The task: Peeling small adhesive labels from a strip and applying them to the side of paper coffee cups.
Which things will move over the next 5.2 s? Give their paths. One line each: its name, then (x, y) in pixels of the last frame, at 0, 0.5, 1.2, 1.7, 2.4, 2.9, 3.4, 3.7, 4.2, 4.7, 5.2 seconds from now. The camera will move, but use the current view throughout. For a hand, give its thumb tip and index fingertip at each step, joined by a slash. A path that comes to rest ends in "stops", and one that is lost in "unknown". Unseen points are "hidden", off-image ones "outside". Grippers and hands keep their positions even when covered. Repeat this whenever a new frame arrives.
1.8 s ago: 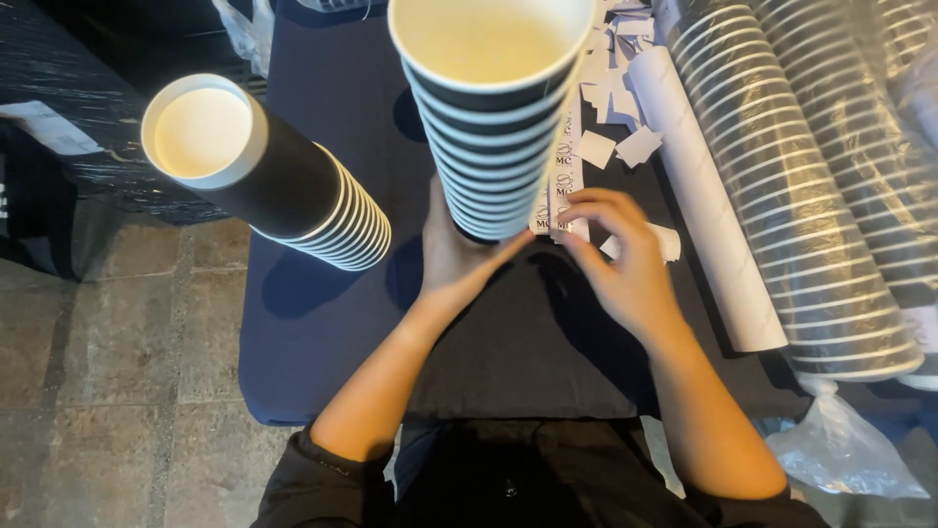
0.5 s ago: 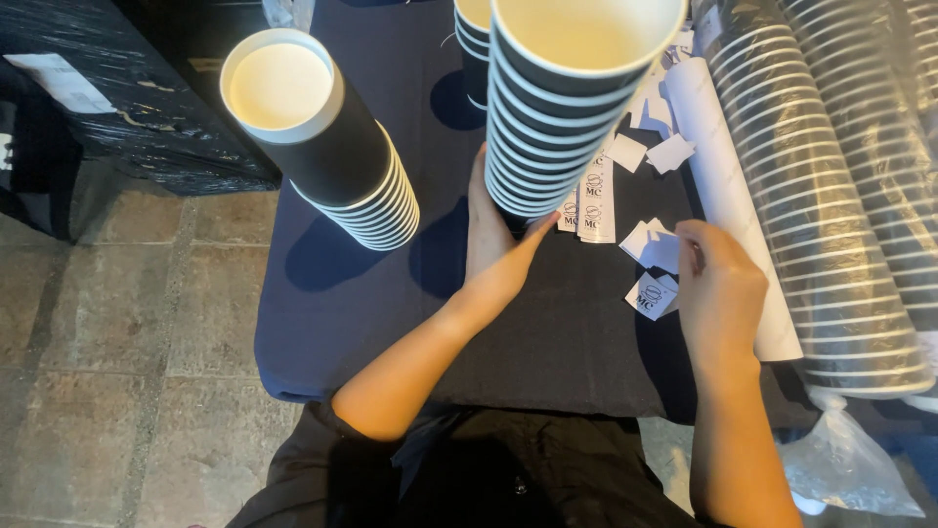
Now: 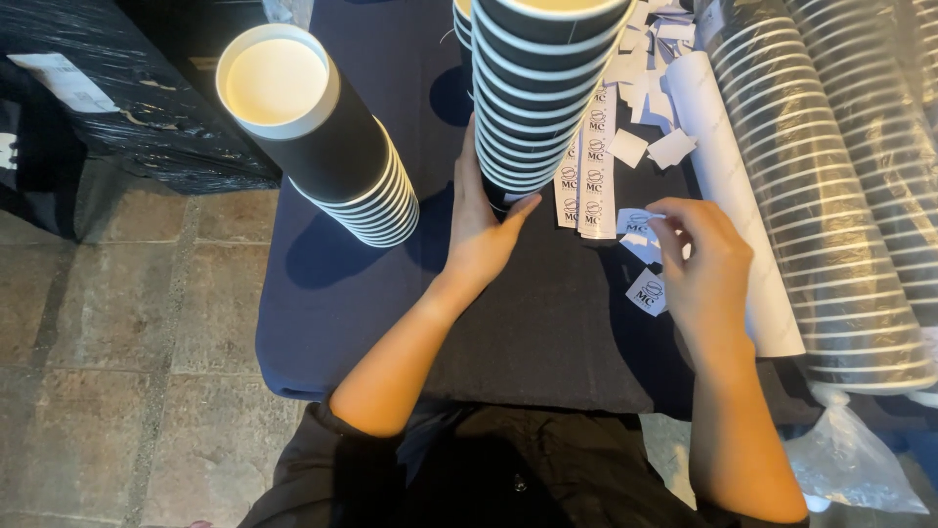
tall stack of black paper cups: (533, 91) (722, 145) (666, 164) (632, 206) (604, 114) (571, 107) (543, 72) stops
black paper cup: (509, 198) (559, 266) (616, 178) (688, 69) (641, 51) (604, 49) (571, 5) stops
black paper cup: hidden hidden (606, 307) (549, 316) hidden hidden (506, 188) stops
white MC logo label: (638, 226) hidden hidden hidden (604, 225) (604, 225) (598, 220) (607, 222) (591, 214) (584, 204) (577, 203)
left hand: (543, 194)/(471, 112) (596, 277)/(561, 162) unknown
right hand: (655, 217)/(652, 209) (571, 241)/(642, 153) (624, 270)/(619, 178) (567, 298)/(568, 194) (635, 262)/(643, 218) (649, 257)/(654, 235) (610, 241)/(610, 226) (631, 214)/(617, 216) (590, 232)/(597, 236) (595, 240)/(592, 233) (587, 240)/(589, 231)

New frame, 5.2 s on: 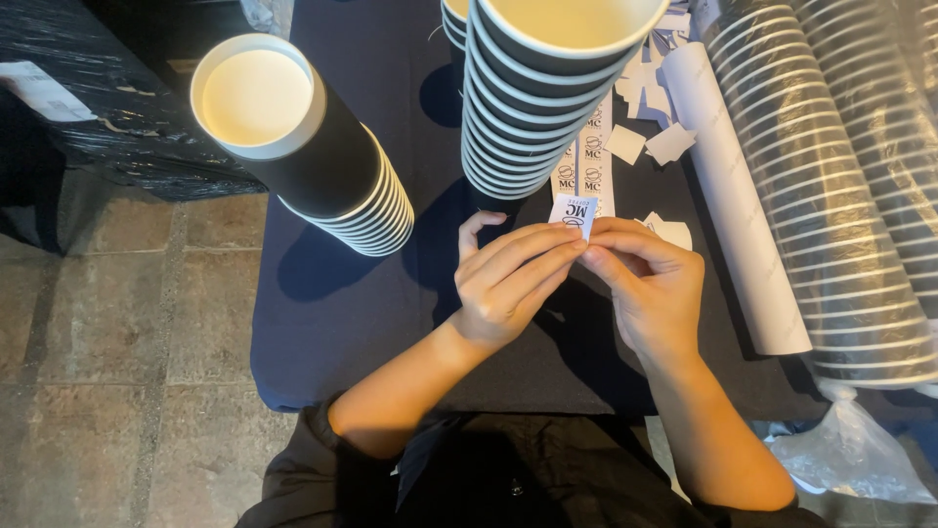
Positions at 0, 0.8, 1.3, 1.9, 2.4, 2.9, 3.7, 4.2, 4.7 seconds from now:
tall stack of black paper cups: (536, 88) (536, 88) (536, 88) (536, 88) (536, 88) (536, 88) (502, 69) (545, 82) (590, 107)
black paper cup: (501, 202) (501, 202) (501, 202) (501, 202) (501, 202) (501, 202) (524, 211) (558, 221) (564, 223)
white MC logo label: (573, 214) (569, 210) (567, 208) (581, 219) (588, 246) (576, 228) (584, 245) (603, 241) (581, 228)
left hand: (576, 248)/(580, 248) (573, 239)/(576, 240) (573, 241)/(575, 242) (574, 249)/(590, 246) (566, 246)/(566, 246) (557, 236)/(554, 233) (544, 199)/(492, 123) (556, 238)/(497, 105) (564, 242)/(520, 116)
right hand: (584, 249)/(585, 239) (581, 248)/(583, 237) (581, 246)/(583, 235) (589, 247)/(593, 243) (685, 181)/(671, 176) (575, 233)/(585, 224) (589, 231)/(585, 233) (602, 231)/(598, 228) (589, 233)/(598, 225)

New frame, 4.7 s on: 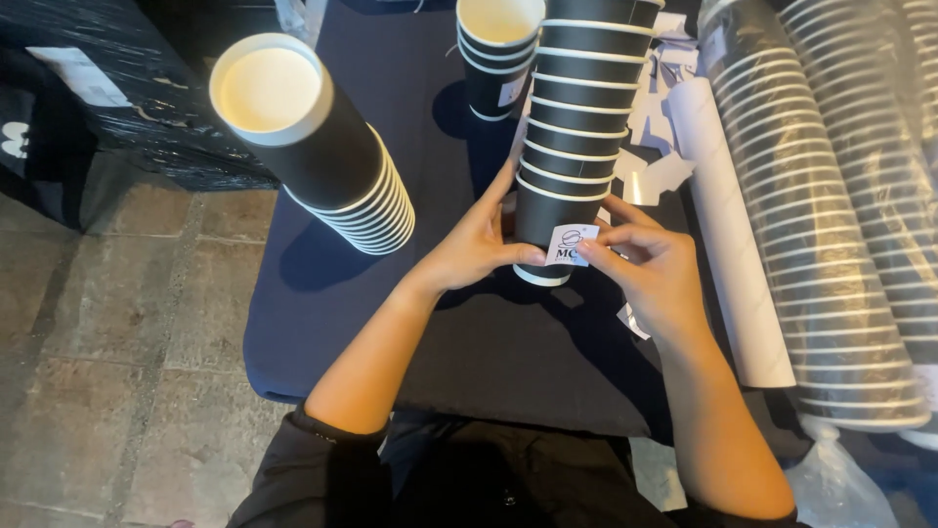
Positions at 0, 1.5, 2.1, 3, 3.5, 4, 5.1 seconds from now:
tall stack of black paper cups: (579, 129) (539, 144) (530, 145) (731, 152) (752, 153) (621, 201) (577, 133)
black paper cup: hidden hidden hidden (887, 52) (927, 46) (706, 135) hidden
black paper cup: (554, 239) (547, 264) (541, 263) (588, 275) (559, 84) hidden (613, 73)
black paper cup: hidden hidden hidden hidden (597, 268) (550, 296) (514, 245)
white MC logo label: (572, 245) (548, 265) (547, 260) (595, 297) hidden hidden hidden
left hand: (554, 257)/(522, 136) (495, 226)/(506, 159) (493, 208)/(496, 156) (609, 327)/(587, 185) (617, 143)/(420, 8) unknown
right hand: (579, 251)/(589, 244) (553, 248)/(592, 238) (530, 268)/(590, 222) (603, 238)/(672, 176) (612, 249)/(669, 171) (548, 294)/(589, 195) (647, 259)/(645, 225)

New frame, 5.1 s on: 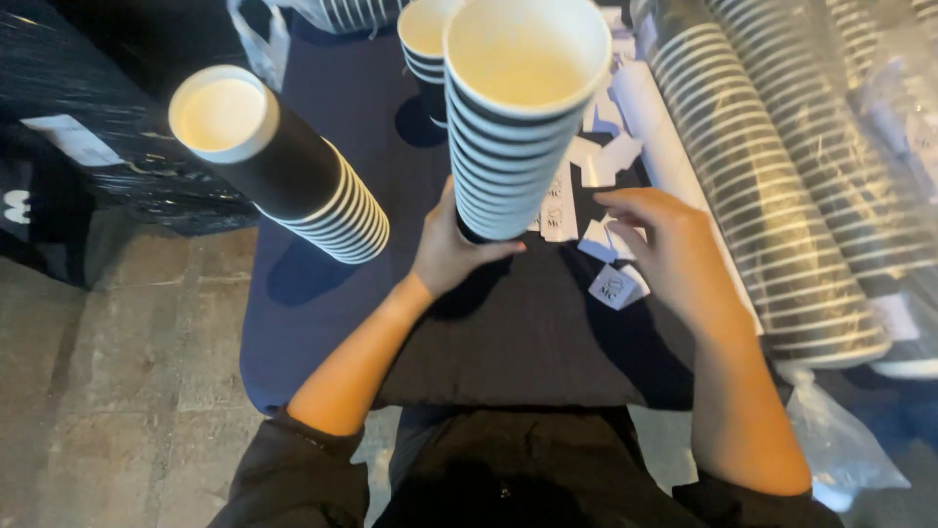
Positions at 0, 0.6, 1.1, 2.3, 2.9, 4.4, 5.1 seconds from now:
tall stack of black paper cups: (516, 120) (492, 111) stops
black paper cup: (528, 59) (505, 41) stops
black paper cup: (481, 235) (480, 210) stops
white MC logo label: (611, 287) (608, 285) (544, 238) (524, 226) (524, 226) (535, 239) (519, 238)
white paper square: (636, 283) (612, 299) (574, 347) stops
left hand: (524, 248)/(469, 159) (496, 216)/(432, 157) (543, 248)/(538, 234) (524, 256)/(529, 245) (524, 255)/(530, 247) (526, 262)/(546, 260) (506, 242)/(509, 240)
right hand: (603, 230)/(595, 198) (618, 285)/(616, 278) (562, 236)/(557, 240) (544, 260)/(545, 255) (541, 260)/(544, 255) (552, 269)/(557, 265) (638, 170)/(632, 160)

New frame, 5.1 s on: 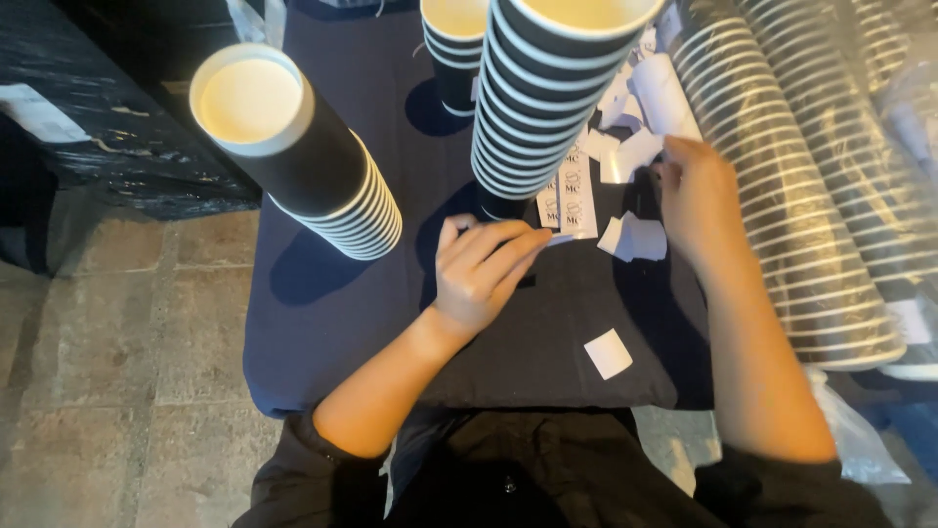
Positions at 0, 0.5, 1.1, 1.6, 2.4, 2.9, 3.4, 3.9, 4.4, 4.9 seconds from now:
tall stack of black paper cups: (545, 95) (545, 95) (545, 95) (545, 95) (570, 87) (557, 116) (577, 127) (551, 107) (567, 117) (569, 117)
black paper cup: (503, 204) (503, 204) (503, 204) (503, 204) (538, 213) (530, 257) (542, 270) (551, 226) (556, 231) (557, 232)
white MC logo label: (560, 238) (560, 240) (568, 228) (568, 221) (576, 226) (629, 205) (609, 188) (598, 235) (579, 230) (579, 230)
white paper square: (608, 353) (629, 296) hidden hidden hidden hidden hidden hidden hidden hidden
left hand: (540, 241)/(543, 239) (542, 235)/(543, 235) (541, 238)/(542, 236) (541, 236)/(538, 226) (546, 187)/(534, 132) (521, 240)/(533, 186) (529, 256)/(544, 191) (524, 201)/(527, 143) (533, 203)/(525, 144) (534, 208)/(522, 143)
right hand: (663, 166)/(657, 155) (619, 312)/(616, 286) (566, 230)/(569, 223) (573, 218)/(582, 195) (591, 224)/(598, 236) (616, 211)/(644, 194) (611, 190)/(621, 181) (607, 226)/(613, 239) (592, 225)/(601, 226) (587, 224)/(601, 226)

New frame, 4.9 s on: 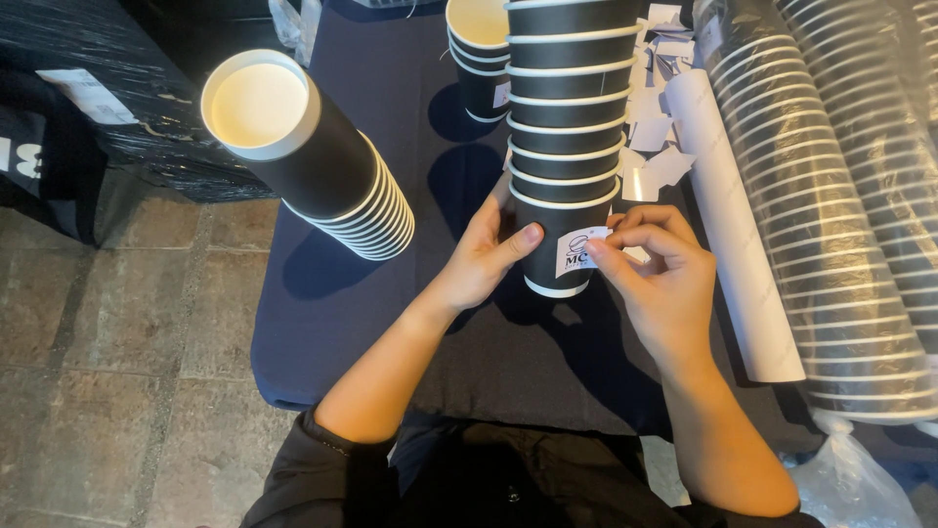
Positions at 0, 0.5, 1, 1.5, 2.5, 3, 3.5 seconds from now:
tall stack of black paper cups: (567, 139) (573, 151) (543, 148) (727, 160) (660, 226) (647, 208) (651, 217)
black paper cup: (560, 249) (570, 265) (547, 263) (567, 268) hidden hidden (687, 72)
white MC logo label: (580, 251) (579, 261) (552, 258) (577, 296) hidden hidden (681, 98)
left hand: (536, 225)/(530, 157) (545, 232)/(550, 173) (544, 273)/(529, 171) (601, 303)/(555, 165) unknown
right hand: (589, 245)/(603, 247) (626, 233)/(631, 225) (539, 276)/(603, 227) (579, 258)/(644, 189) (599, 299)/(599, 218) (600, 300)/(608, 227) (591, 284)/(605, 213)

